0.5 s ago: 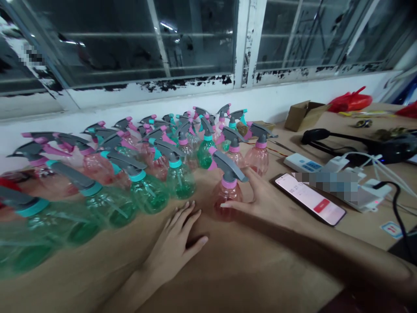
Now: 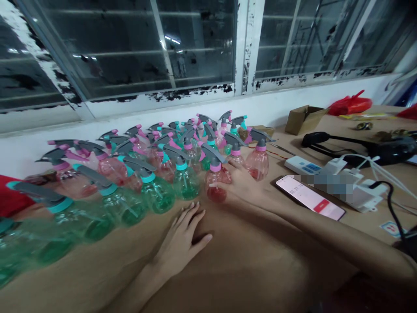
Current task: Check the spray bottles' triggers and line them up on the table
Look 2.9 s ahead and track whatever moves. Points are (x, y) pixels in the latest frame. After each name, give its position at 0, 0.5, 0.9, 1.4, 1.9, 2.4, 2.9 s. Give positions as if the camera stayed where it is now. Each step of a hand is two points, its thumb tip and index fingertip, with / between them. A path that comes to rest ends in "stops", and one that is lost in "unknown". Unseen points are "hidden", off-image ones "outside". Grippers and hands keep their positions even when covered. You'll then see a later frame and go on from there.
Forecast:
pink spray bottle with grey trigger head: (217, 177) (210, 169) (210, 169) stops
pink spray bottle with grey trigger head: (236, 158) (236, 158) (236, 158) (236, 158) (235, 160) (241, 179) (231, 206)
right hand: (213, 183)/(215, 165) (210, 174)/(212, 161) (211, 174)/(214, 155) (243, 160)/(244, 155) (233, 164)/(239, 150) (241, 186)/(245, 168) (221, 205)/(217, 175)

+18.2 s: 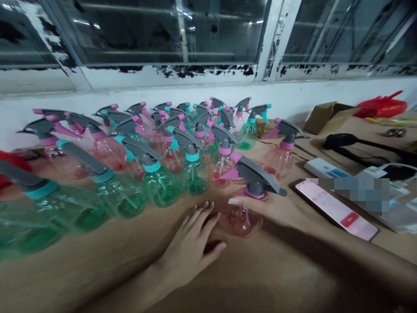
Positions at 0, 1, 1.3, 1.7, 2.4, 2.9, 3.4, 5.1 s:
pink spray bottle with grey trigger head: (246, 203) (258, 165) (253, 158) (251, 154) (253, 152) stops
pink spray bottle with grey trigger head: (281, 156) (281, 156) (281, 156) (281, 156) (281, 156) (296, 150) (264, 204) hidden
left hand: (221, 244)/(220, 217) (220, 240)/(220, 214) (219, 237)/(221, 212) (224, 234)/(226, 210) (244, 229)/(248, 209) (256, 228)/(261, 209) (245, 239)/(232, 196) (221, 252)/(218, 202)
right hand: (231, 199)/(237, 200) (252, 166)/(261, 152) (250, 159)/(258, 147) (246, 154)/(253, 140) (287, 162)/(293, 148) (291, 161)/(302, 143) (263, 234)/(271, 194) unknown

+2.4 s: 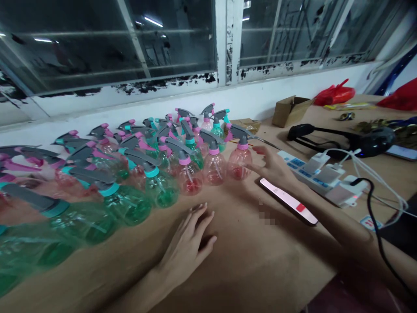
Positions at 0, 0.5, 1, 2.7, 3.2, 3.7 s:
pink spray bottle with grey trigger head: (241, 157) (252, 152) (218, 211) hidden (205, 213) (203, 211)
left hand: (212, 236)/(214, 215) (222, 233)/(226, 213) (209, 246)/(192, 208) (191, 263)/(185, 214) (188, 263)/(186, 221) (189, 262)/(185, 221)
right hand: (244, 165)/(250, 151) (249, 163)/(257, 145) (218, 240)/(224, 200) unknown

